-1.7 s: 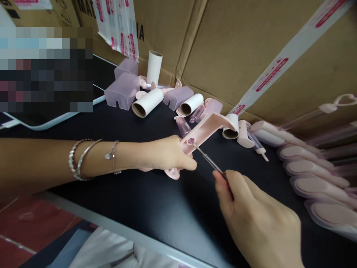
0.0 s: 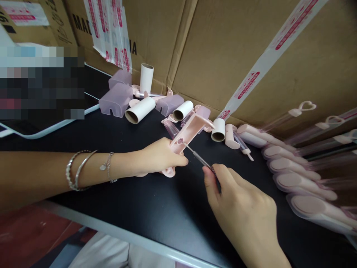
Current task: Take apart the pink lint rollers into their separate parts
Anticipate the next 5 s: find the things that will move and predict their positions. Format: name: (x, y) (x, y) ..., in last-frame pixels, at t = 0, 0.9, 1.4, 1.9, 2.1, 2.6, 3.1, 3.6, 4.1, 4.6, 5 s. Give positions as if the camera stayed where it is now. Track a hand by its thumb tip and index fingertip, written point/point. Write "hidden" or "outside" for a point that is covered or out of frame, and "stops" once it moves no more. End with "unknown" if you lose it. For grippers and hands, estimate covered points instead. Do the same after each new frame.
small clear-handled screwdriver: (204, 163) (198, 162) (197, 155) (231, 151) (259, 143) (228, 144) (286, 142) outside (269, 124) (291, 151) (293, 177)
pink roller frame: (184, 138) (184, 140) (186, 141) (206, 136) (245, 140) (224, 158) (187, 140) (165, 114) (164, 112) (153, 116) (153, 116)
clear purple handle with heart loop: (171, 129) (174, 129) (140, 121) stops
pink roller frame: (254, 132) (254, 132) (254, 132) (254, 132) (254, 132) (254, 132) (254, 132) (254, 132) (248, 128) (248, 146) (230, 161)
translucent purple roller cover: (252, 138) (252, 138) (252, 138) (252, 138) (252, 138) (252, 138) (252, 138) (252, 138) (246, 132) (233, 146) (197, 158)
white lint roll: hidden hidden hidden hidden hidden hidden hidden hidden hidden (235, 144) (217, 160)
clear purple handle with heart loop: (281, 119) (281, 119) (281, 119) (281, 119) (281, 119) (281, 119) (281, 119) (281, 119) (286, 119) (311, 136) (319, 153)
left hand: (185, 164)/(177, 164) (180, 169)/(173, 162) (184, 167)/(175, 163) (212, 169)/(204, 151) (235, 172)/(230, 152) (167, 144)/(168, 132) (170, 160)/(183, 154) (163, 137)/(167, 130) (167, 139)/(166, 138) (180, 146)/(179, 139) (205, 157)/(200, 156)
right hand: (208, 171)/(216, 185) (202, 169)/(212, 185) (200, 163)/(207, 175) (214, 158)/(222, 161) (236, 150)/(242, 158) (211, 158)/(224, 159) (268, 138)/(267, 151) (342, 150)/(325, 141) (260, 121)/(265, 119) (280, 134)/(278, 123) (259, 156)/(263, 144)

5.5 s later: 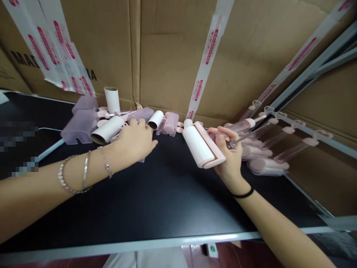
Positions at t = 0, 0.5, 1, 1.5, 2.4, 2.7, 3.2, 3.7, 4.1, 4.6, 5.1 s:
small clear-handled screwdriver: (235, 142) (213, 150) (197, 176) (185, 181) (189, 183) (183, 200) (207, 158) (203, 158) (197, 169) (202, 156) (207, 141)
pink roller frame: (210, 144) (180, 143) (192, 160) (186, 158) (186, 160) (172, 164) (185, 166) (187, 159) (180, 150) (172, 143) (183, 152)
translucent purple roller cover: (143, 153) (141, 136) stops
white lint roll: (197, 146) (168, 146) (181, 162) (181, 167) (169, 147) (159, 139) (155, 148) (156, 144) (156, 140) stops
clear purple handle with heart loop: (237, 128) (209, 138) (190, 144) (180, 141) (182, 150) (183, 154) (193, 157) (199, 155) (192, 158) (189, 152) (191, 152)
left hand: (157, 140)/(148, 132) (183, 142)/(177, 130) (174, 161)/(186, 152) (172, 158)/(179, 156) (176, 158)/(178, 138) (165, 137)/(168, 121) (169, 148)/(172, 139) (174, 148)/(176, 144) (182, 169)/(181, 152) (182, 157)/(172, 152) (189, 167)/(182, 161)
right hand: (218, 136)/(217, 131) (199, 151)/(191, 139) (192, 166)/(190, 151) (194, 164)/(191, 168) (190, 170)/(192, 168) (184, 188)/(187, 183) (203, 155)/(198, 156) (201, 161)/(194, 154) (194, 163)/(191, 155) (200, 158)/(203, 153) (210, 151)/(207, 146)

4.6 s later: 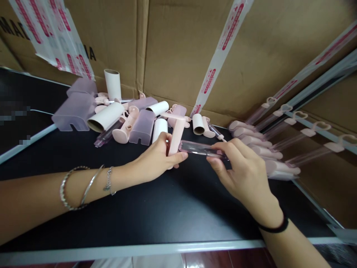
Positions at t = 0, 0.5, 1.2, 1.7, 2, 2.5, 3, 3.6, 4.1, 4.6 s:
small clear-handled screwdriver: (212, 155) (220, 138) (209, 156) (210, 160) (206, 161) (202, 164) (202, 161) (207, 163) (205, 147) (223, 134)
pink roller frame: (177, 137) (188, 148) (181, 143) (185, 144) (185, 144) (188, 143) (188, 145) (196, 146) (189, 142) (205, 143)
clear purple handle with heart loop: (197, 149) (200, 149) (172, 134) (174, 135) (173, 136) (173, 135) (174, 135) (157, 110) (157, 110) (163, 118)
left hand: (188, 154)/(177, 147) (196, 166)/(187, 158) (191, 156)/(184, 161) (191, 157)/(183, 164) (191, 162)/(179, 177) (186, 165)/(179, 176) (187, 164)/(179, 175) (195, 166)/(186, 177) (198, 170)/(194, 157) (163, 122)/(173, 119)
right hand: (210, 157)/(213, 151) (224, 150)/(219, 143) (220, 164)/(231, 173) (221, 168)/(237, 184) (214, 170)/(231, 186) (209, 172)/(224, 190) (210, 169)/(222, 187) (220, 174)/(229, 190) (189, 172)/(200, 165) (209, 148)/(216, 150)

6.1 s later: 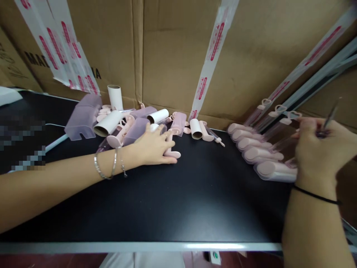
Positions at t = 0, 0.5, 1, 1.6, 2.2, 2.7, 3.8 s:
small clear-handled screwdriver: (328, 121) hidden hidden (274, 129) (270, 133) (231, 154) (208, 163)
pink roller frame: (171, 144) (162, 136) (157, 138) stops
white lint roll: (154, 130) (145, 126) (139, 133) stops
pink roller frame with heart-loop handle: (277, 170) hidden hidden (223, 138) (223, 138) (218, 101) (208, 130)
translucent purple roller cover: (275, 176) hidden hidden (170, 148) (175, 145) (175, 150) (175, 150)
white lint roll: hidden hidden hidden (210, 142) (210, 141) (194, 106) (198, 144)
left hand: (177, 161)/(172, 146) (162, 153)/(162, 139) (180, 166)/(186, 140) (182, 153)/(176, 132) (205, 149)/(205, 130) (206, 129)/(206, 93) (200, 139)/(192, 128)

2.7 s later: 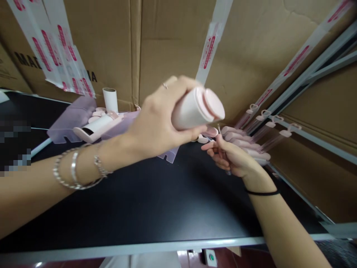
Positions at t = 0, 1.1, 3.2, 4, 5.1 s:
small clear-handled screwdriver: (224, 154) (200, 163) stops
pink roller frame with heart-loop handle: (212, 106) (203, 133) (173, 153) (181, 130) (224, 185)
white lint roll: (191, 109) (194, 145) (215, 147) (222, 139) (248, 132)
pink oval end cap: hidden hidden (207, 166) (219, 156) (243, 149)
left hand: (202, 130)/(202, 98) (196, 140)/(189, 130) (186, 134)/(184, 140) (172, 132)/(174, 119) (218, 174)/(210, 169)
right hand: (215, 133)/(205, 148) (204, 144)/(199, 142) (219, 132)/(208, 140) (221, 133)/(217, 133) (254, 122)/(243, 126)

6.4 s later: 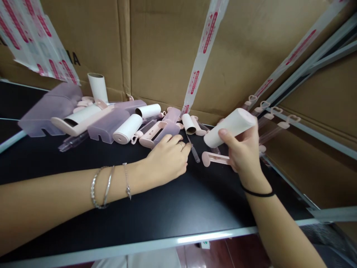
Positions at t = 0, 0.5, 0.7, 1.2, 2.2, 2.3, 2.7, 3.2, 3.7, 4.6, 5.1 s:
small clear-handled screwdriver: (194, 151) (194, 151) (194, 151) (194, 151) (194, 151) (194, 151) (194, 151) (189, 149) (248, 109) (223, 136) (271, 123)
pink roller frame with heart-loop handle: (218, 159) (218, 159) (218, 159) (218, 159) (218, 159) (218, 159) (218, 159) (218, 159) (218, 159) (224, 159) (246, 141)
white lint roll: (229, 127) (203, 144) (199, 146) (197, 148) (210, 133) (206, 134) (200, 131) (200, 131) (200, 131) hidden hidden
left hand: (185, 161)/(189, 149) (194, 155)/(196, 134) (188, 153)/(191, 141) (183, 155)/(188, 144) (181, 157)/(186, 150) (180, 158)/(187, 151) (180, 158)/(188, 151) (180, 158)/(185, 154) (179, 155)/(184, 152) (178, 144)/(193, 147) (190, 149)/(201, 130)
right hand: (220, 131)/(232, 118) (208, 150)/(195, 134) (206, 151)/(192, 136) (203, 152)/(190, 139) (205, 135)/(216, 125) (202, 135)/(212, 125) (208, 137)/(207, 136) (195, 152)/(195, 150) (240, 126)/(241, 119) (214, 154)/(216, 147) (239, 133)/(254, 131)

